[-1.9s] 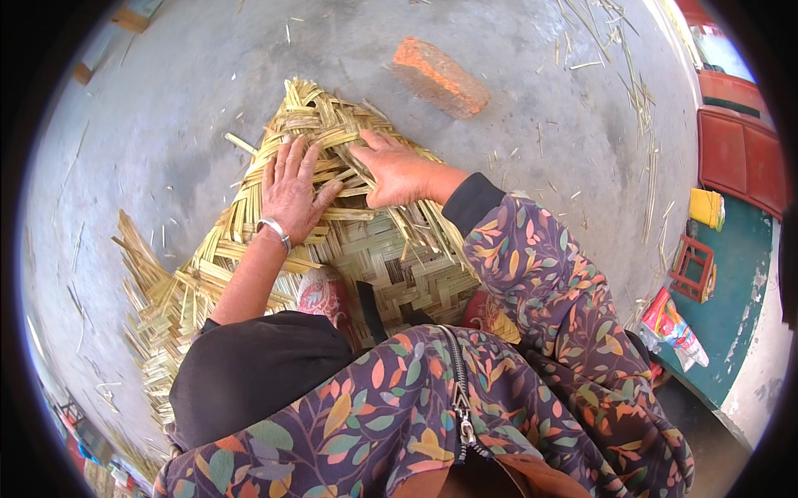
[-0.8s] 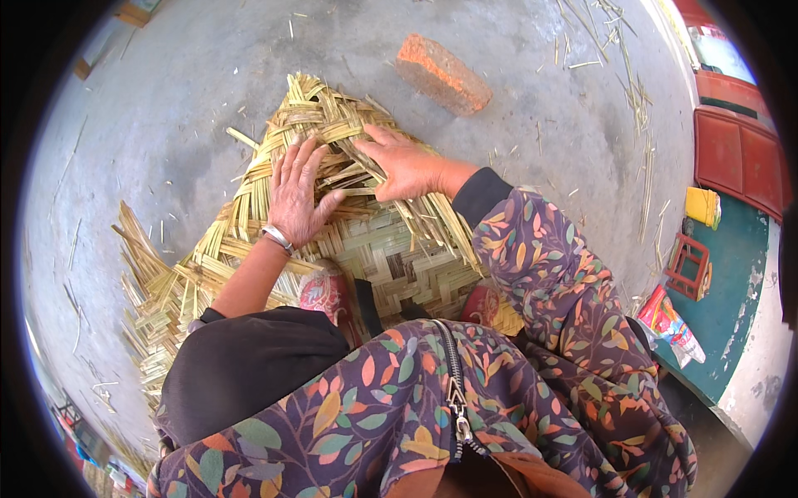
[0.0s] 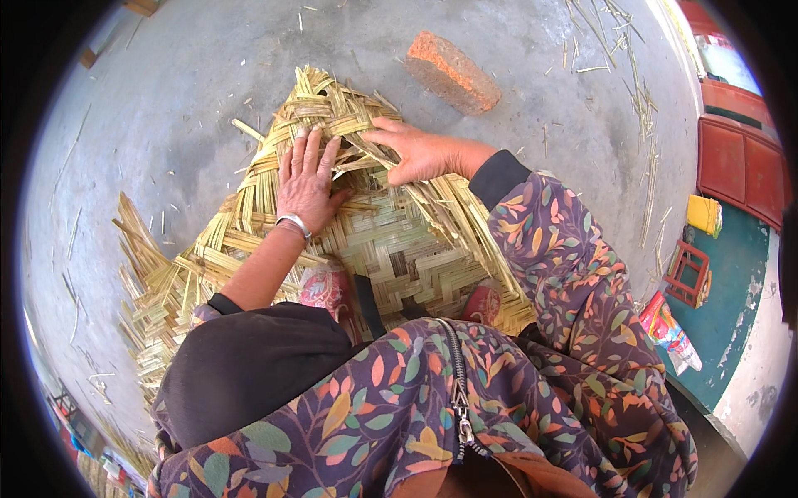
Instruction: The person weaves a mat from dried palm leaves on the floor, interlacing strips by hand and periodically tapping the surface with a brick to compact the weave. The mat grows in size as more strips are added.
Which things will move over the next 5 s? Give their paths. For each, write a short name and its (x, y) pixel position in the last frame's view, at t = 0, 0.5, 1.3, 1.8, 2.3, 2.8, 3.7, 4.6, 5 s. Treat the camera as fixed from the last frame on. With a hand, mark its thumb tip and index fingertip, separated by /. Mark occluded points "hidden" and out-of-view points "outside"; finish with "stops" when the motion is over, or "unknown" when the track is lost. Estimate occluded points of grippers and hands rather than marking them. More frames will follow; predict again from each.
red brick: (454, 73) (454, 73) (454, 73) (454, 73) (454, 73) (454, 73) (329, 72) (291, 46) (309, 55)
woven palm leaf mat: (355, 238) (353, 231) (356, 194) (380, 182) (397, 204) (367, 219) (322, 219) (286, 225) (292, 225)
left hand: (346, 188)/(332, 136) (310, 178)/(322, 131) (346, 76)/(318, 60) (348, 71)/(333, 55) (411, 124)/(416, 101) (396, 178)/(410, 157) (359, 177)/(377, 157) (330, 177)/(347, 159) (334, 178)/(349, 159)
right hand: (389, 182)/(363, 134) (343, 201)/(349, 147) (354, 178)/(354, 140) (391, 169)/(387, 128) (407, 198)/(402, 157) (447, 169)/(444, 142) (324, 64)/outside (228, 63)/outside (259, 62)/(266, 9)

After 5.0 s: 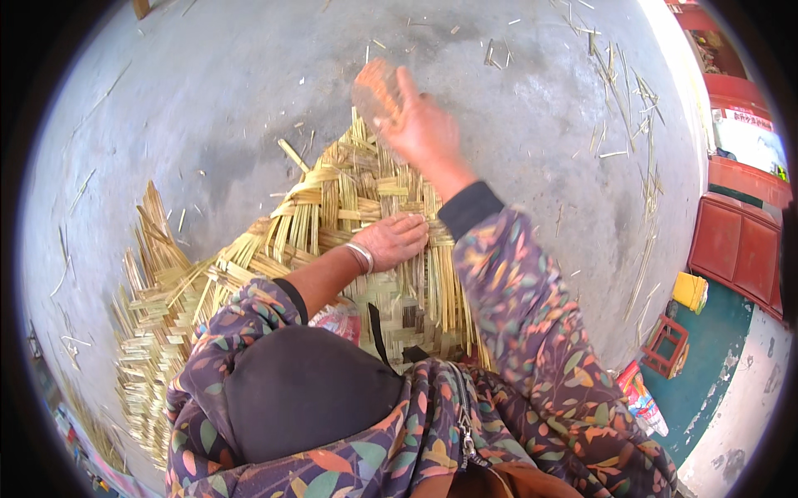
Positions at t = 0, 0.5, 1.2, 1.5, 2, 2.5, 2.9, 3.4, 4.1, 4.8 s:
red brick: (379, 93) (382, 117) (433, 150) (489, 139) (457, 178) (466, 177) (462, 173) (464, 173) (464, 174) (471, 169)
woven palm leaf mat: (364, 286) (381, 286) (410, 285) (410, 298) (415, 319) (431, 321) (441, 315) (451, 317) (461, 321) (468, 308)
left hand: (406, 248)/(423, 234) (416, 249)/(436, 237) (428, 250)/(448, 237) (429, 255)/(446, 243) (429, 198)/(419, 185) (390, 227)/(370, 216) (410, 225)/(376, 213) (426, 229)/(388, 209) (449, 215)/(410, 185) (448, 208)/(417, 168)
right hand: (375, 119)/(399, 62) (410, 150)/(439, 84) (464, 193)/(490, 143) (510, 206)/(563, 161) (490, 243)/(522, 201) (511, 247)/(543, 207) (514, 242)/(544, 203) (519, 245)/(547, 207) (524, 245)/(553, 208) (533, 237)/(560, 201)

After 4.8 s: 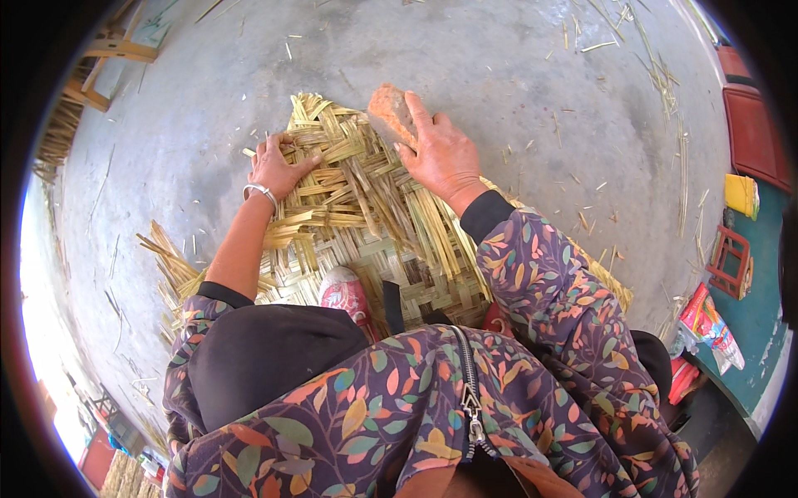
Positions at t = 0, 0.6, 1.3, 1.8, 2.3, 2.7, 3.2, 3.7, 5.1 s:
red brick: (391, 115) (403, 118) (417, 119) (407, 110) (434, 115) (429, 108) (477, 98) (491, 60) (273, 281)
woven palm leaf mat: (365, 249) (375, 258) (389, 259) (380, 252) (405, 258) (402, 254) (452, 242) (450, 210) (314, 302)
left hand: (319, 160)/(286, 141) (320, 164)/(288, 141) (332, 160)/(289, 134) (319, 151)/(283, 132) (339, 154)/(297, 131) (339, 151)/(298, 127) (398, 167)/(367, 172) (411, 159)/(390, 141) (88, 360)/(83, 350)
right hand: (404, 148)/(411, 95) (416, 154)/(424, 99) (428, 155)/(438, 101) (420, 146)/(429, 92) (444, 151)/(455, 97) (442, 147)/(452, 93) (496, 137)/(495, 89) (505, 89)/(503, 55) (290, 297)/(273, 255)

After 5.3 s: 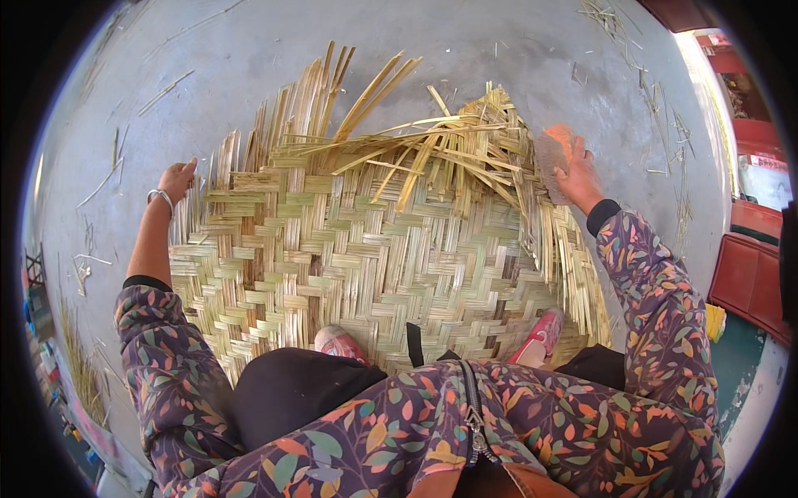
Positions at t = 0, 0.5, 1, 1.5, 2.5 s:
red brick: (555, 156) (528, 140) (544, 141) (433, 120) (372, 73)
woven palm leaf mat: (380, 255) (370, 230) (408, 217) (431, 233) (410, 233)
left hand: (195, 158)/(191, 171) (257, 175)/(266, 163) (357, 202)/(352, 139) (384, 230)/(399, 170) (380, 231)/(392, 189)
right hand: (560, 170)/(579, 137) (531, 147)/(549, 118) (538, 138)/(556, 109) (450, 133)/(422, 92) (401, 93)/(375, 67)

